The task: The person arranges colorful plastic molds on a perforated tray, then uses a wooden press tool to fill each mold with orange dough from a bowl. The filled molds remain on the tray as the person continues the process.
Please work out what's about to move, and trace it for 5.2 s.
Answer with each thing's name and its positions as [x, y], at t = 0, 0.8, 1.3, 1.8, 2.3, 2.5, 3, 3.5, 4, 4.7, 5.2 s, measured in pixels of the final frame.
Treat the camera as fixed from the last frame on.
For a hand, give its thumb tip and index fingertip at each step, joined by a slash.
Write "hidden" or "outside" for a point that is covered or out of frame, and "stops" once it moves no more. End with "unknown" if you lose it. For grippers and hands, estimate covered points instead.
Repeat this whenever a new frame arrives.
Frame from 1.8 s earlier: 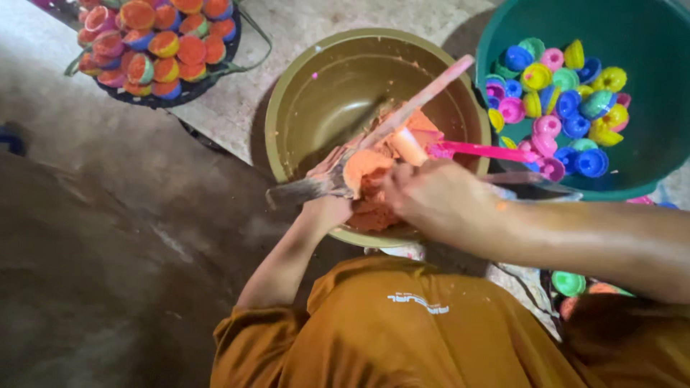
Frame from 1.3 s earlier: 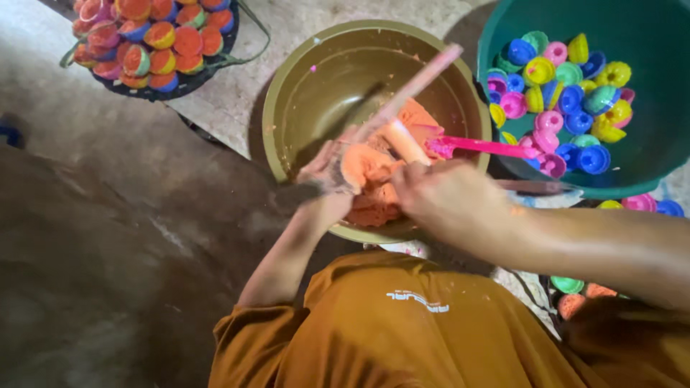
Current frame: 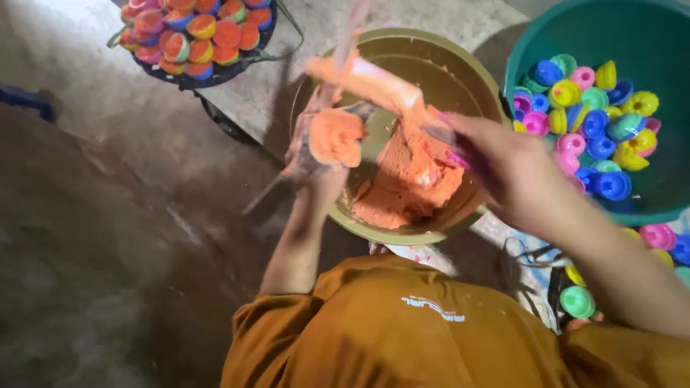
wooden dough press with brass tube: [332, 129] [310, 81] [542, 219] [586, 312] outside outside outside outside outside outside outside
flat brown scraper stick: [442, 135] [415, 183] [436, 142] stops
left hand: [349, 140]/[342, 118] [331, 90]/[282, 60] [486, 260]/[515, 245] [587, 347]/[598, 322] [687, 298]/outside outside outside [676, 316]/outside outside [599, 359]/[654, 345] outside
right hand: [450, 154]/[433, 106] [426, 191]/[409, 169] outside/[646, 114] [655, 354]/[681, 332] outside outside outside outside outside outside outside

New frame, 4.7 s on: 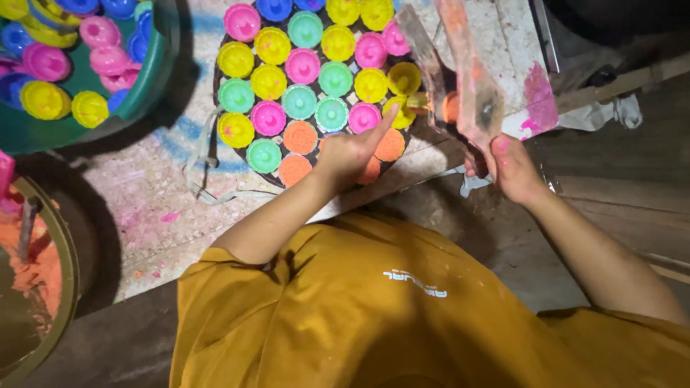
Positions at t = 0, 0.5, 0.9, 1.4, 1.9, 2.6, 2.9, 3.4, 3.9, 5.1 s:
wooden dough press with brass tube: [458, 97] [411, 96] [403, 80] [402, 78] [390, 68] [410, 52] [425, 46] [332, 76] [328, 77] [387, 48]
left hand: [374, 139]/[377, 90] [314, 26]/[338, 22] [316, 31]/[326, 31] [317, 25]/[328, 28] [309, 12]/[322, 16] [354, 68]/[364, 66] [351, 118]/[340, 80] [238, 28]/[259, 46] [236, 32]/[251, 52] [305, 118]/[297, 81]
right hand: [504, 140]/[469, 150] [457, 99]/[452, 141] [443, 92]/[461, 125] [441, 88]/[460, 122] [435, 81]/[449, 117] [455, 83]/[449, 113] [468, 73]/[447, 107] [367, 83]/[389, 102] [355, 86]/[377, 92] [431, 88]/[406, 106]

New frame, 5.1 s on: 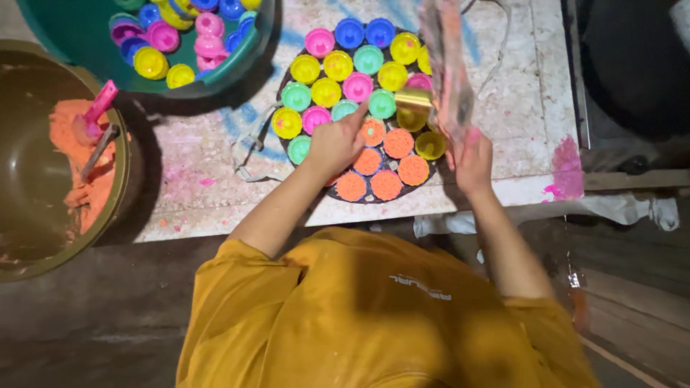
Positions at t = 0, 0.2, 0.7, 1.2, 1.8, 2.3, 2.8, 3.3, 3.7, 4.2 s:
wooden dough press with brass tube: [445, 92] [475, 110] [512, 142] [347, 229] outside outside outside outside outside outside
pink plastic spatula: [97, 108] [97, 108] [97, 108] [97, 108] [97, 108] [97, 108] outside outside outside outside
orange dough: [86, 162] [86, 162] [86, 162] [86, 162] [86, 162] [86, 162] [86, 162] outside outside outside
left hand: [362, 133]/[364, 102] [352, 150]/[358, 124] [355, 150]/[360, 136] [360, 225]/[375, 193] outside/[125, 377] outside outside outside outside outside
right hand: [476, 130]/[450, 144] [489, 162]/[456, 162] [524, 187]/[486, 174] [412, 246]/[422, 210] outside/[198, 334] outside outside outside outside outside

